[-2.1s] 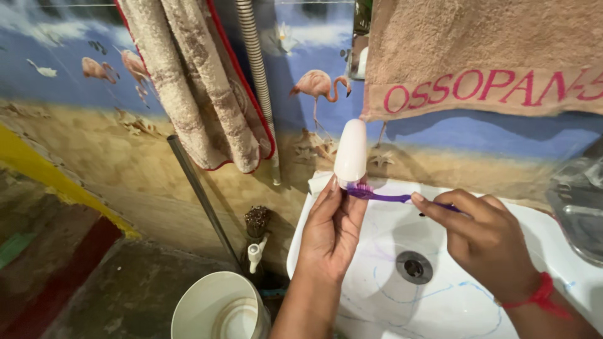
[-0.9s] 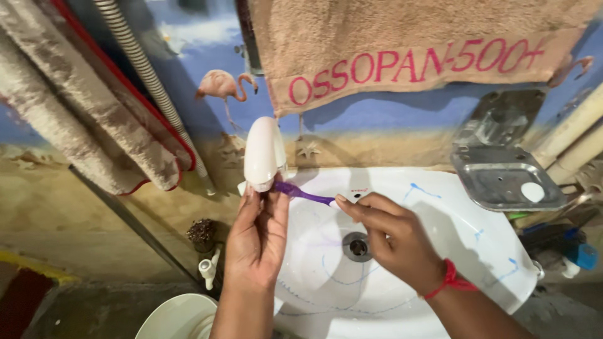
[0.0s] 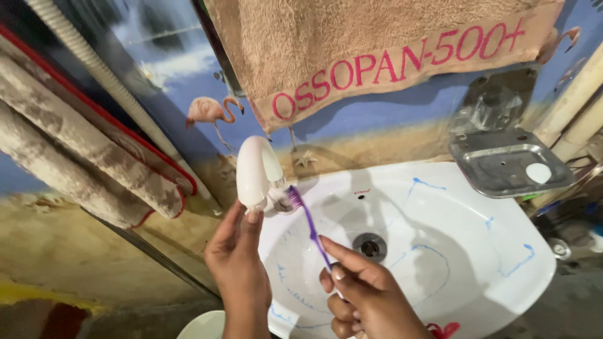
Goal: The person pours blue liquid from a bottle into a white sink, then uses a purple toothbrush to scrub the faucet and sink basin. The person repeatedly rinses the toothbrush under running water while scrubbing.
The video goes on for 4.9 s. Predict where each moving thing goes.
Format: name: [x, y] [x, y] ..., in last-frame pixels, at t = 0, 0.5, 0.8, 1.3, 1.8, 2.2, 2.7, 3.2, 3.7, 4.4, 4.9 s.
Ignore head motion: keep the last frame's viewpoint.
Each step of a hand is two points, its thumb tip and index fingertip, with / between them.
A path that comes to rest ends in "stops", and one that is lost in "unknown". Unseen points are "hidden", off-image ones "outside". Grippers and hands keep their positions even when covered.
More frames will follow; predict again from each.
purple toothbrush: [316, 239] [287, 238] [281, 238] [289, 202] [272, 212] [260, 190] [281, 142] [298, 158] [285, 144] [287, 148] [300, 171]
left hand: [255, 214]/[245, 198] [256, 212]/[247, 201] [255, 214]/[244, 202] [252, 215]/[237, 199] [257, 217]/[249, 204] [261, 202]/[234, 190] [265, 186]/[233, 166] [254, 171]/[235, 156] stops
right hand: [332, 277]/[317, 246] [298, 282]/[283, 245] [299, 283]/[286, 249] [320, 252]/[307, 213] [337, 234]/[297, 214] [328, 199]/[282, 185] [327, 166]/[297, 151] [347, 158]/[319, 155] [328, 152]/[303, 146] [329, 154]/[304, 151] [338, 157]/[320, 158]

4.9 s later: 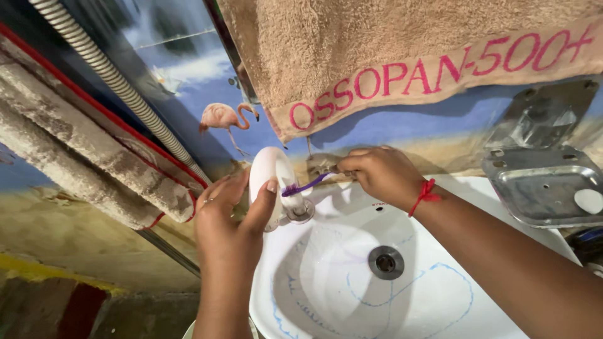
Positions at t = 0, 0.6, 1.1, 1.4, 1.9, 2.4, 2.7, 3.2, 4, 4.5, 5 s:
purple toothbrush: [318, 180] [327, 194] [314, 177] [325, 199] [336, 212] [327, 212] [322, 213] [301, 222] [334, 208] [326, 209] [333, 221]
left hand: [273, 183]/[252, 168] [266, 186]/[247, 166] [267, 186]/[251, 166] [268, 187]/[250, 167] [269, 191]/[251, 171] [261, 236]/[254, 219] [259, 235]/[256, 216] [254, 236]/[254, 216] [251, 248]/[256, 215] stops
right hand: [361, 168]/[341, 167] [357, 187]/[346, 185] [352, 180]/[339, 176] [358, 201]/[351, 196] [372, 236]/[347, 221] [356, 229]/[336, 214] [353, 237]/[335, 218] [328, 247]/[315, 226] [351, 232]/[356, 226] [346, 237]/[343, 220] [363, 238]/[340, 225]

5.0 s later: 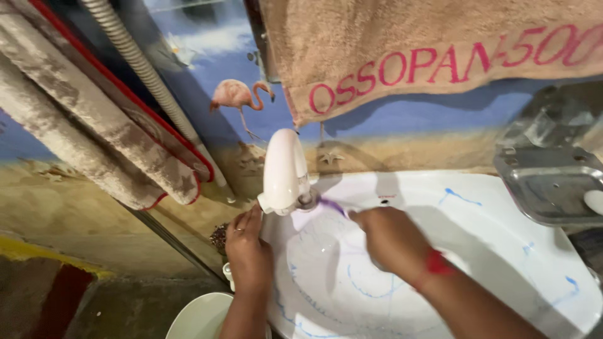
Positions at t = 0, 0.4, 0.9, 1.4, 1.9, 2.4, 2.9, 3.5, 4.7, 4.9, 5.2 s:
purple toothbrush: [340, 210] [283, 229] [284, 223] [324, 204] [309, 206] [323, 212] [318, 214] [295, 274] [297, 250] [321, 305] [294, 282]
left hand: [252, 238]/[257, 204] [255, 233]/[260, 208] [258, 242]/[263, 214] [257, 238]/[265, 212] [257, 238]/[265, 210] [258, 240]/[264, 211] [256, 239]/[262, 207] [226, 233]/[231, 218] [207, 242]/[230, 222] [202, 243]/[228, 220] [203, 242]/[235, 219]
right hand: [370, 228]/[346, 214] [324, 254]/[299, 229] [329, 252]/[299, 230] [351, 220]/[340, 217] [337, 233]/[317, 206] [356, 235]/[331, 212] [347, 240]/[326, 226] [336, 280]/[303, 271] [347, 254]/[312, 252] [356, 288]/[320, 302] [336, 269]/[304, 278]

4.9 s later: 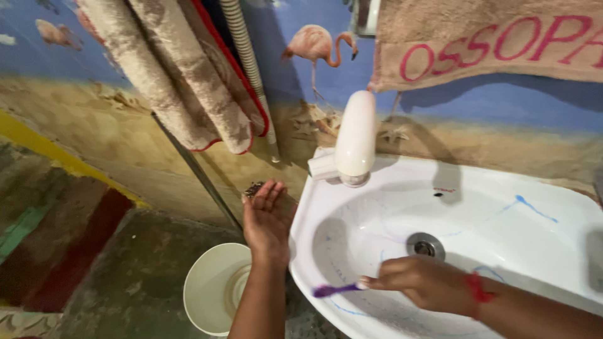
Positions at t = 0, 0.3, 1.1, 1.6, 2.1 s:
purple toothbrush: [351, 287] [327, 258] [324, 235] [333, 256] [368, 289]
left hand: [245, 197]/[272, 182] [246, 197]/[279, 182] [269, 198]/[289, 186] [259, 199]/[286, 185] [269, 200]/[290, 189]
right hand: [390, 281]/[351, 284] [372, 257]/[338, 257] [365, 243]/[338, 236] [369, 261]/[348, 256] [406, 294]/[382, 288]

